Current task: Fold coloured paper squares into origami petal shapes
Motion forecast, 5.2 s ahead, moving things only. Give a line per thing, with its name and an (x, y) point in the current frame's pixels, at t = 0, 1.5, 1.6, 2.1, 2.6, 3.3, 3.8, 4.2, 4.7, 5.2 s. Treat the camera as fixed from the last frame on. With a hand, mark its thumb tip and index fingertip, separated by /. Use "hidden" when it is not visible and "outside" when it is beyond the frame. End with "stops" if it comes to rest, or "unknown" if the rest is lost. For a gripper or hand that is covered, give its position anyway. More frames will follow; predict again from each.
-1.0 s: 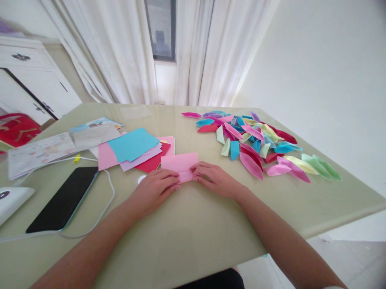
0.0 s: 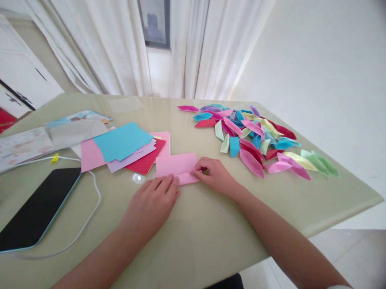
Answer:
pink paper square: (177, 169) (176, 170) (177, 171) (179, 169) (178, 168) (189, 187) (186, 188) (184, 190) (182, 187) (188, 173)
left hand: (175, 190)/(177, 180) (186, 212)/(183, 183) (186, 210)/(183, 183) (182, 206)/(180, 181) (174, 211)/(171, 186) (181, 203)/(190, 184) (178, 190)/(184, 184) (173, 183)/(175, 178) (172, 175)/(172, 167) (163, 168)/(170, 160)
right hand: (193, 172)/(197, 175) (193, 172)/(195, 172) (187, 173)/(189, 168) (210, 164)/(201, 157) (189, 181)/(190, 182) (190, 184)/(188, 174) (190, 207)/(184, 181) (194, 209)/(186, 187) (191, 188)/(189, 165) (203, 160)/(205, 156)

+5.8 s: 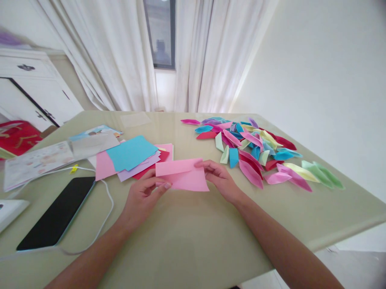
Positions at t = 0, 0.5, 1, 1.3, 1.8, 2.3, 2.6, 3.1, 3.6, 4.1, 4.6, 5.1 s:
pink paper square: (182, 175) (174, 175) (177, 174) (179, 176) (179, 176) (179, 175) (179, 177) (182, 174) (183, 174) (181, 176) (184, 174) (185, 188)
left hand: (169, 181)/(170, 186) (164, 177)/(148, 177) (166, 177)/(162, 170) (171, 181)/(165, 173) (164, 173)/(166, 178) (163, 173)/(166, 172) (165, 174)/(166, 175) (163, 177)/(166, 171) (169, 177)/(168, 172) (167, 176)/(167, 175) (171, 178)/(168, 181) (171, 197)/(168, 199)
right hand: (202, 175)/(196, 167) (192, 196)/(188, 172) (194, 180)/(194, 181) (195, 179)/(197, 182) (195, 181)/(199, 183) (197, 178)/(198, 168) (197, 173)/(200, 178) (198, 171)/(205, 179) (199, 170)/(205, 178) (198, 172)/(202, 178) (200, 169)/(204, 176) (199, 178)/(203, 183)

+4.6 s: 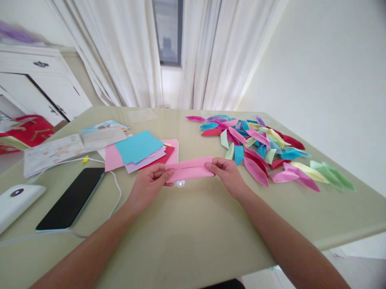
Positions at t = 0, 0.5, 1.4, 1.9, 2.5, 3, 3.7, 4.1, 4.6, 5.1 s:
pink paper square: (189, 169) (190, 182) (190, 195) (190, 196) (189, 180) (189, 182) (180, 175) (177, 174) (179, 176) (193, 194)
left hand: (177, 171)/(174, 175) (177, 190)/(174, 192) (184, 196)/(182, 207) (185, 202)/(179, 207) (191, 190)/(191, 183) (192, 192)/(193, 188) (188, 183)/(188, 180) (187, 183)/(188, 180) (189, 183)/(190, 183) (199, 206)/(196, 210)
right hand: (205, 164)/(210, 172) (204, 173)/(208, 178) (203, 181)/(206, 184) (204, 170)/(207, 182) (192, 184)/(195, 185) (193, 185)/(197, 187) (188, 196)/(193, 184) (188, 195)/(195, 184) (187, 194)/(194, 182) (194, 179)/(193, 187)

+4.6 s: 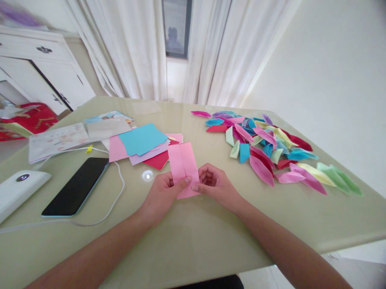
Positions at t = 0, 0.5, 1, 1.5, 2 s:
pink paper square: (184, 170) (198, 189) (197, 192) (195, 204) (194, 205)
left hand: (194, 178)/(194, 179) (203, 201)/(199, 205) (203, 196)/(197, 207) (194, 181)/(193, 179) (194, 181)/(195, 186)
right hand: (192, 189)/(198, 178) (199, 175)/(197, 182) (197, 182)/(197, 188) (191, 193)/(193, 199) (191, 192)/(194, 200)

